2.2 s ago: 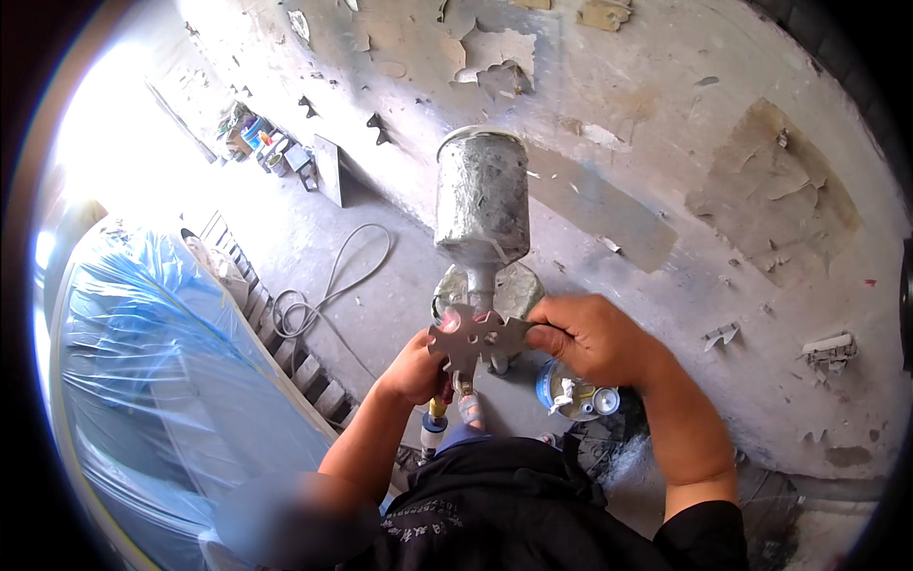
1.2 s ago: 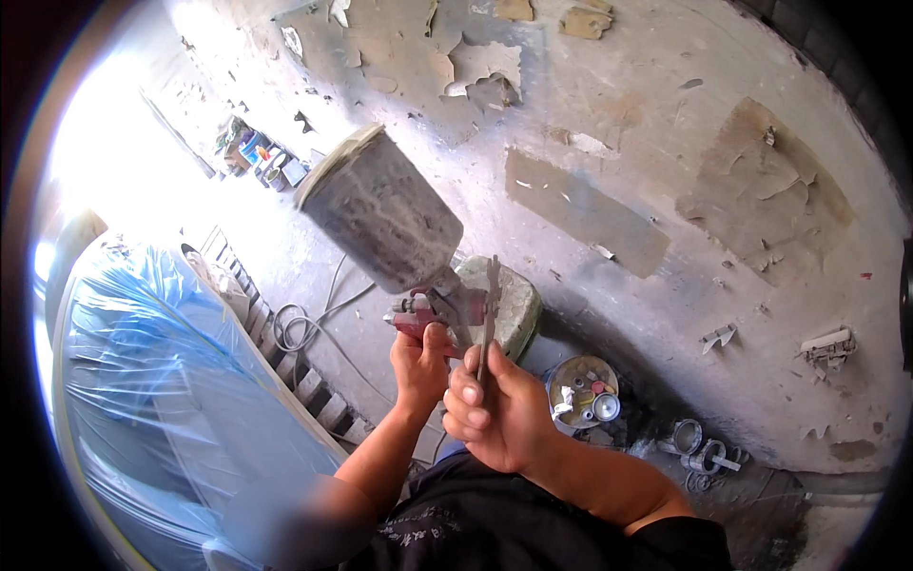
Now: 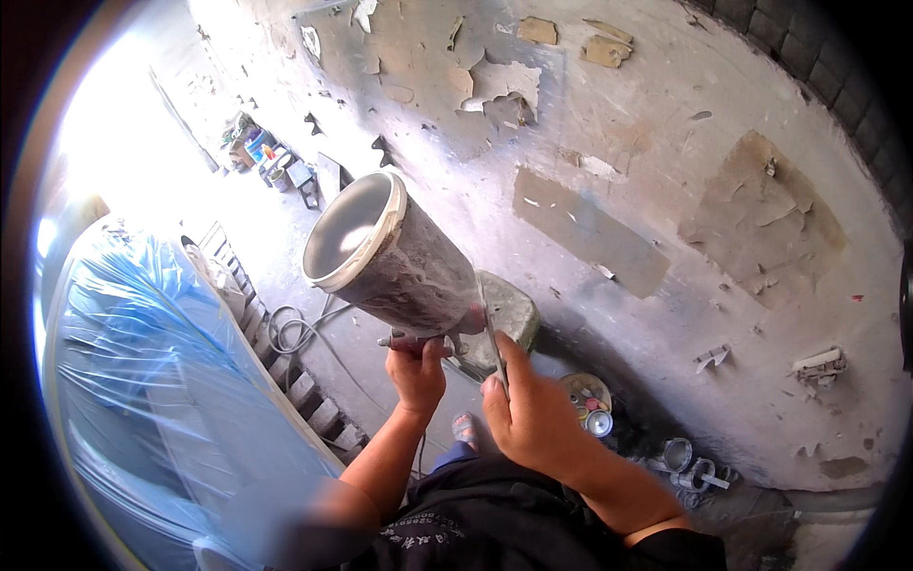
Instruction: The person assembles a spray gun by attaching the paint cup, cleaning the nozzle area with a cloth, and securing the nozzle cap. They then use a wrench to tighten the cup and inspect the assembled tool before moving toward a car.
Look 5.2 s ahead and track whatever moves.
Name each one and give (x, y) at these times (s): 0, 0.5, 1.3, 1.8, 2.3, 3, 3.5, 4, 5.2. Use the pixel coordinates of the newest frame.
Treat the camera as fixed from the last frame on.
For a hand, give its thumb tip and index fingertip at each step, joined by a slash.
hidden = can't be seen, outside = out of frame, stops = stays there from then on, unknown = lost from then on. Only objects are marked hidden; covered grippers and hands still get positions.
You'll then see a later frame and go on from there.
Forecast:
spray gun with metal paint cup: (425, 303) (454, 296) (461, 304) (454, 313) (407, 285) (447, 280) (459, 288) stops
flat notched metal wrench: (492, 334) (503, 315) (512, 313) (507, 304) (597, 312) (482, 333) (477, 337) (477, 339) (467, 336)
left hand: (433, 338)/(427, 338) (449, 345)/(444, 347) (445, 352)/(436, 348) (448, 357)/(436, 359) (408, 333)/(418, 357) (425, 326)/(439, 361) (433, 342)/(446, 358) (433, 346)/(448, 355) (431, 339)/(447, 358)
right hand: (489, 386)/(499, 338) (488, 303)/(511, 295) (514, 313)/(523, 308) (515, 318)/(522, 308) (601, 314)/(610, 306) (515, 357)/(516, 326) (520, 348)/(507, 320) (518, 355)/(509, 324) (513, 360)/(500, 325)

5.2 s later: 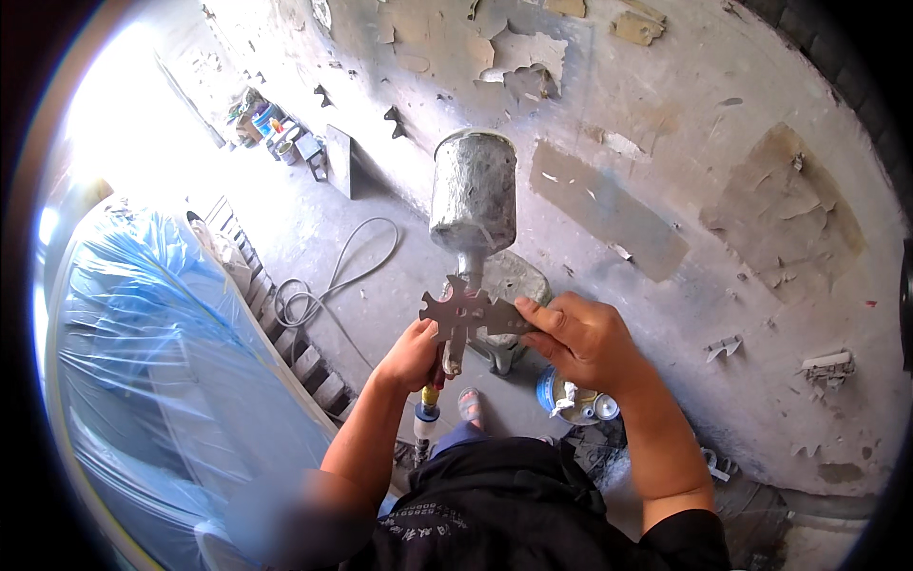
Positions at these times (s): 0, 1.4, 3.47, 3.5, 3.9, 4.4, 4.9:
spray gun with metal paint cup: (469, 260) (473, 280) (348, 298) (345, 299) (388, 277) (464, 314) (481, 317)
flat notched metal wrench: (485, 314) (462, 348) (515, 328) (514, 325) (494, 305) stops
left hand: (444, 315)/(460, 336) (450, 294)/(469, 303) (346, 312)/(358, 310) (346, 311)/(356, 309) (379, 286)/(377, 285) (352, 274)/(371, 268) (378, 259)/(418, 266)
right hand: (531, 341)/(521, 304) (469, 370)/(498, 372) (512, 331)/(518, 342) (509, 331)/(516, 342) (425, 336)/(441, 297) (446, 360)/(446, 334) (473, 382)/(469, 376)

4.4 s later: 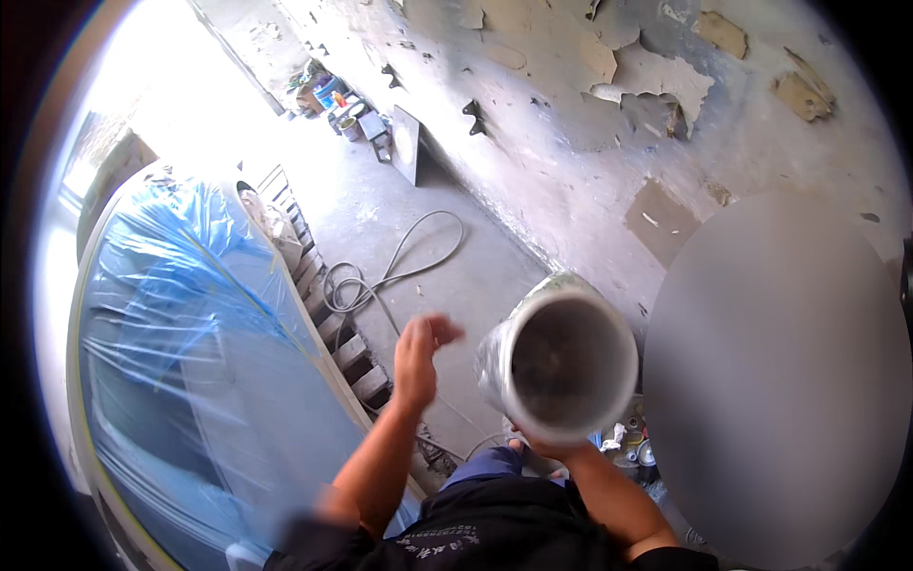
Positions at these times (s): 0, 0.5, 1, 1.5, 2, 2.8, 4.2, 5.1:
spray gun with metal paint cup: (542, 374) (563, 388) (573, 386) (574, 380) (599, 373) (524, 382) (436, 365) (585, 392)
round metal nozzle cap: hidden hidden hidden hidden hidden hidden (641, 432) (652, 494)
left hand: (422, 324)/(444, 314) (455, 308)/(498, 315) (473, 323)/(515, 334) (476, 306)/(519, 320) (467, 294)/(522, 300) (531, 413)/(525, 378) (476, 427)/(467, 399) (533, 496)/(547, 477)
right hand: (515, 423)/(518, 391) (542, 455)/(537, 446) (548, 455)/(540, 443) (547, 443)/(541, 432) (556, 426)/(555, 408) (531, 410)/(565, 374) (650, 432)/(642, 432) (637, 521)/(664, 477)

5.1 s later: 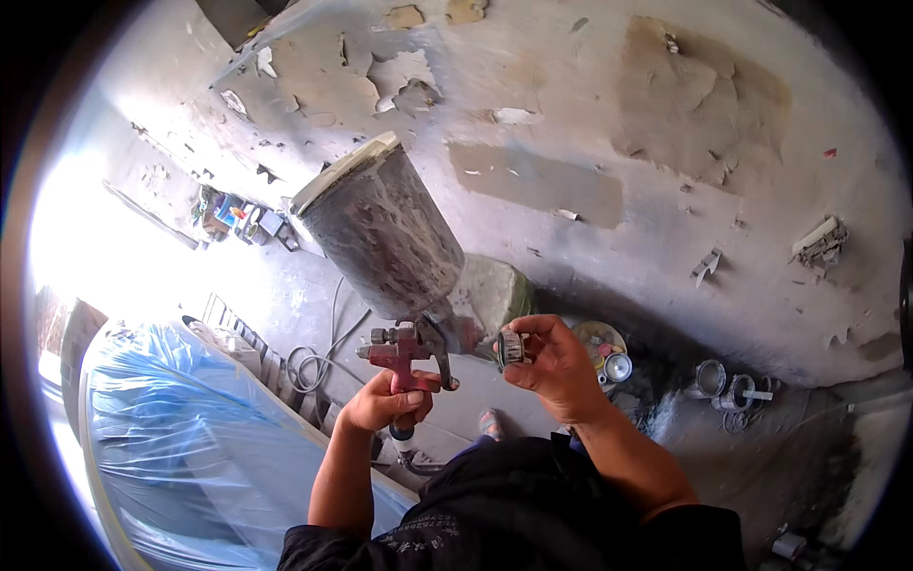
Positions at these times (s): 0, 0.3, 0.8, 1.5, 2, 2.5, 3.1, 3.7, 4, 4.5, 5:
spray gun with metal paint cup: (417, 297) (418, 294) (428, 298) (437, 303) (437, 305) (415, 303) (402, 309) (390, 310) (385, 312) (406, 313) (416, 315)
round metal nozzle cap: (509, 347) (474, 335) (474, 352) (479, 351) (479, 354) (488, 360) (491, 351) (493, 360) (481, 368) (461, 366) (467, 362)
left hand: (417, 396)/(440, 387) (414, 396)/(439, 388) (425, 408)/(447, 394) (436, 412)/(455, 395) (437, 411)/(455, 396) (423, 411)/(447, 394) (415, 413)/(441, 399) (406, 417)/(429, 414) (401, 418)/(418, 420) (415, 418)/(422, 421) (425, 420)/(450, 405)
right hand: (509, 377)/(516, 328) (469, 362)/(481, 315) (472, 372)/(477, 334) (481, 355)/(483, 360) (483, 347)/(481, 336) (488, 347)/(483, 324) (481, 373)/(482, 346) (471, 370)/(470, 358) (475, 385)/(480, 355) (456, 396)/(459, 344) (459, 369)/(470, 340)

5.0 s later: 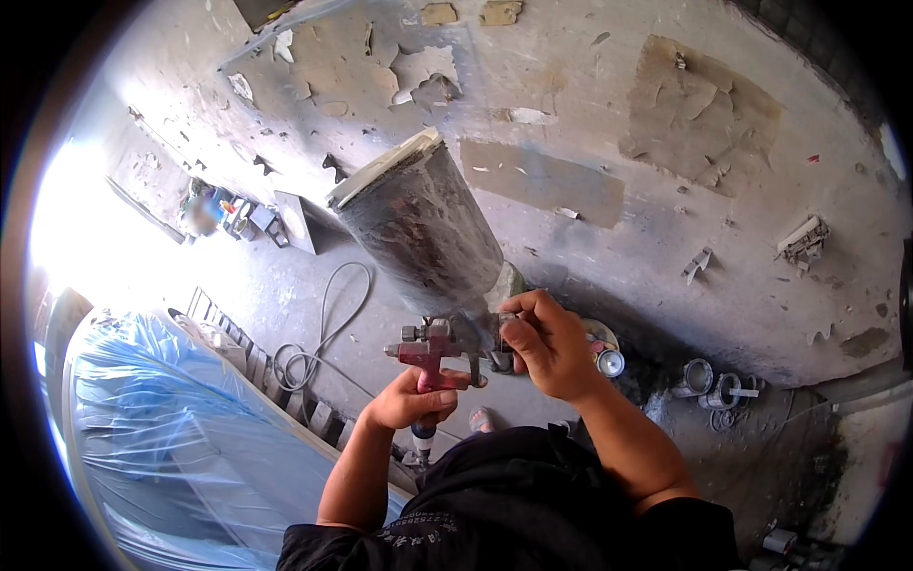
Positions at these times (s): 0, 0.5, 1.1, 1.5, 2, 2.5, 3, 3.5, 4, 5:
spray gun with metal paint cup: (442, 293) (437, 289) (451, 292) (440, 312) (448, 288) (468, 251) (466, 242) (441, 241) (423, 241) (396, 241)
round metal nozzle cap: (505, 331) (503, 328) (513, 336) (504, 341) (502, 331) (486, 310) (476, 294) (442, 299) (420, 304) (394, 301)
left hand: (452, 397)/(473, 384) (452, 399)/(474, 384) (453, 396)/(469, 383) (466, 374)/(472, 380) (465, 359)/(465, 380) (471, 339)/(481, 357) (471, 332)/(478, 343) (452, 329)/(465, 350) (440, 325)/(457, 341) (443, 340)/(454, 335)
right hand: (500, 336)/(505, 312) (499, 344)/(505, 329) (505, 351)/(502, 316) (504, 336)/(501, 319) (487, 359)/(502, 316) (465, 340)/(494, 281) (450, 319)/(481, 264) (434, 324)/(441, 262) (420, 335)/(416, 264) (399, 350)/(411, 269)

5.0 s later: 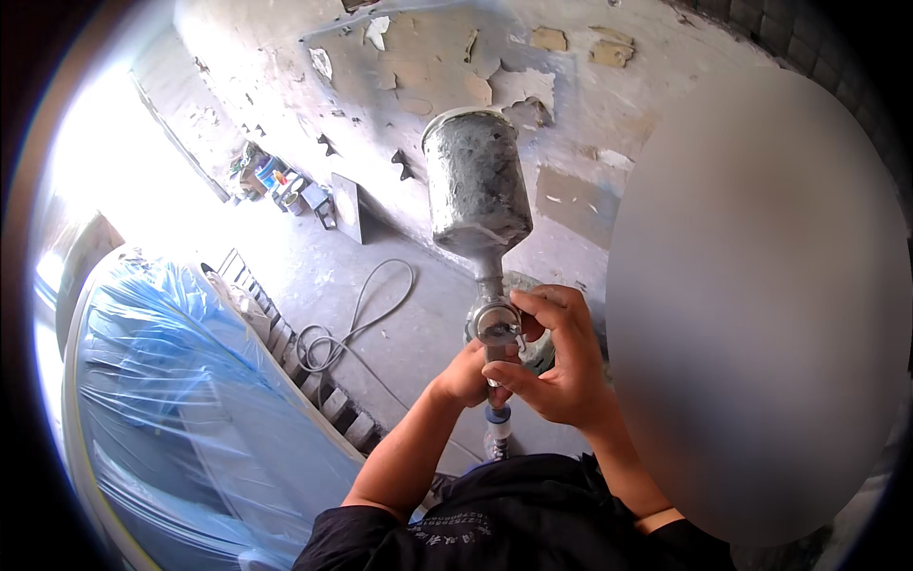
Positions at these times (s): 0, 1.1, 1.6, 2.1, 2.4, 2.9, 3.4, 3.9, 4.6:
spray gun with metal paint cup: (485, 260) (500, 304) (590, 415) (638, 421) (648, 393) (638, 413) (476, 309) (434, 293) (382, 289)
round metal nozzle cap: (495, 325) hidden hidden hidden hidden hidden (516, 358) (455, 357) (395, 350)
left hand: (515, 366)/(522, 362) (528, 369)/(527, 379) (560, 441)/(563, 433) (585, 441)/(580, 438) (581, 433)/(585, 420) (574, 441)/(574, 430) (477, 385)/(490, 398) (435, 377)/(482, 370) (394, 371)/(450, 356)
right hand: (489, 373)/(519, 299) (570, 318)/(572, 317) (586, 394)/(586, 385) (601, 368)/(605, 370) (601, 363)/(605, 368) (613, 401)/(616, 415) (508, 390)/(523, 336) (438, 387)/(461, 325) (396, 380)/(404, 324)

